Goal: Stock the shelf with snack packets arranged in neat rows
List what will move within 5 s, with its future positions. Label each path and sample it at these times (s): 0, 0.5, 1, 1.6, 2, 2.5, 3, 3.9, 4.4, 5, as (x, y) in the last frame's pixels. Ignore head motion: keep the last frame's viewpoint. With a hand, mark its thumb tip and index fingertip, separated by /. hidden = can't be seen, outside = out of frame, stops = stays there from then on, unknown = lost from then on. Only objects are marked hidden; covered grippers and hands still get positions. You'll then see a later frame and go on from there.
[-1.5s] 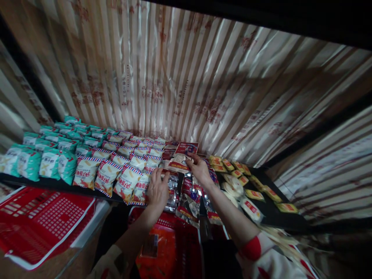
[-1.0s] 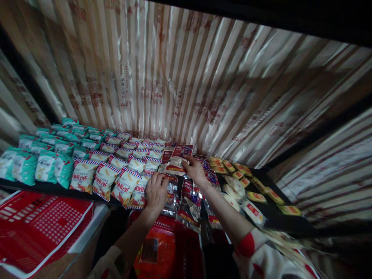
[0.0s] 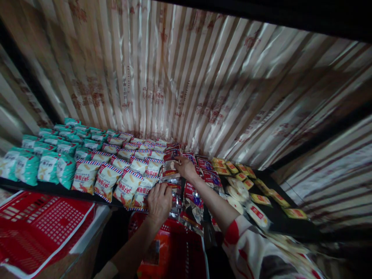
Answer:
red and silver snack packet: (193, 205) (193, 205) (193, 205) (193, 205) (194, 208) (199, 224) (208, 226) (178, 151) (175, 149) (172, 147)
left hand: (168, 191)/(170, 191) (169, 192)/(170, 192) (169, 191)/(170, 191) (193, 233)/(198, 227) (193, 230)/(195, 227) (203, 251)/(205, 246) (208, 278)/(211, 261) (177, 170)/(176, 161) (176, 164)/(175, 157) (175, 163)/(174, 155)
right hand: (177, 164)/(175, 158) (177, 164)/(177, 160) (175, 163)/(175, 159) (227, 204)/(224, 198) (222, 227)/(216, 219) (208, 230)/(204, 232) (212, 232)/(211, 228) (182, 153)/(181, 152) (178, 148)/(177, 148) (176, 149)/(177, 146)

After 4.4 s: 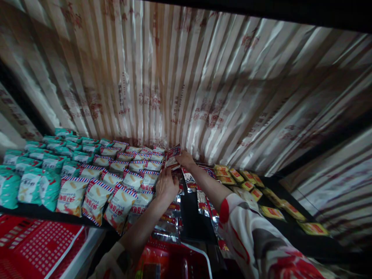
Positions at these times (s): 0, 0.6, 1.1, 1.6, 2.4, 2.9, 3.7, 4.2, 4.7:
red and silver snack packet: hidden hidden hidden hidden (226, 229) (228, 238) (224, 227) (221, 211) (228, 210)
left hand: (174, 177)/(172, 168) (172, 175)/(171, 166) (172, 175)/(174, 170) (172, 175)/(174, 172) (221, 250)/(221, 240) (221, 254)/(219, 243) (221, 251)/(221, 245) (218, 239)/(221, 236) (219, 224)/(213, 215)
right hand: (176, 157)/(175, 157) (174, 158)/(175, 155) (172, 159)/(172, 156) (174, 157)/(172, 157) (236, 229)/(234, 221) (233, 237)/(233, 224) (225, 210)/(230, 200) (227, 206)/(228, 198) (234, 208)/(235, 209)

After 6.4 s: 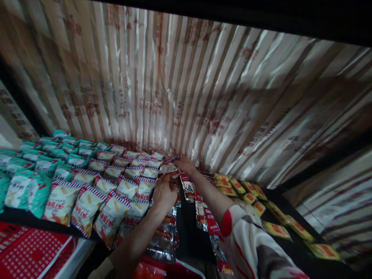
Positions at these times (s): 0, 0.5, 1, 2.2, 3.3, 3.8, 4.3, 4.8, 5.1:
red and silver snack packet: (223, 257) (223, 257) (223, 257) (223, 257) (223, 257) (223, 257) (223, 257) (223, 257) (219, 242)
left hand: (172, 185)/(169, 175) (169, 183)/(170, 175) (168, 179)/(169, 172) (168, 178)/(171, 173) (168, 176)/(169, 177) (168, 175)/(170, 175) (168, 176)/(171, 174) (206, 222)/(210, 215) outside/(226, 261)

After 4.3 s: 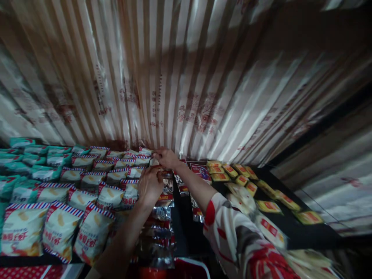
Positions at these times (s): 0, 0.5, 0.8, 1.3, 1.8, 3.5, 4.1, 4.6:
red and silver snack packet: hidden (235, 253) (228, 240) (234, 255) outside (148, 181) (154, 185) (154, 185)
left hand: (157, 174)/(161, 171) (202, 217)/(206, 209) outside/(226, 251) (217, 274)/(226, 261) outside (140, 208)/(146, 204) (138, 216)/(143, 207) (139, 219)/(145, 209)
right hand: (155, 154)/(153, 156) (208, 195)/(201, 193) (231, 249)/(221, 238) (244, 273)/(231, 256) outside/(244, 274) unknown

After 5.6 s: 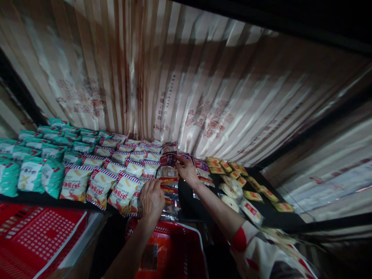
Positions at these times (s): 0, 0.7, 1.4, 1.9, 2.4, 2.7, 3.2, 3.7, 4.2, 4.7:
red and silver snack packet: hidden hidden (205, 200) (213, 219) (209, 230) (212, 232) (203, 222) (183, 192) (194, 193) (206, 204)
left hand: (158, 188)/(162, 180) (206, 232)/(217, 230) (201, 220)/(202, 222) (217, 237)/(213, 233) (209, 250)/(209, 236) (209, 256)/(208, 240) (200, 241)/(195, 228) (167, 208)/(164, 200) (159, 183)/(166, 178) (173, 160)/(173, 155)

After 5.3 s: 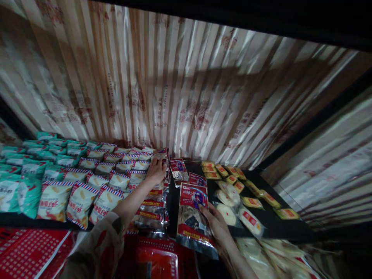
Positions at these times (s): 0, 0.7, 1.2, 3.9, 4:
red and silver snack packet: (196, 217) (195, 216) (197, 216) (162, 151) hidden
right hand: (199, 205)/(198, 202) (198, 203)/(199, 199) (199, 203)/(199, 200) (166, 150)/(168, 148) unknown

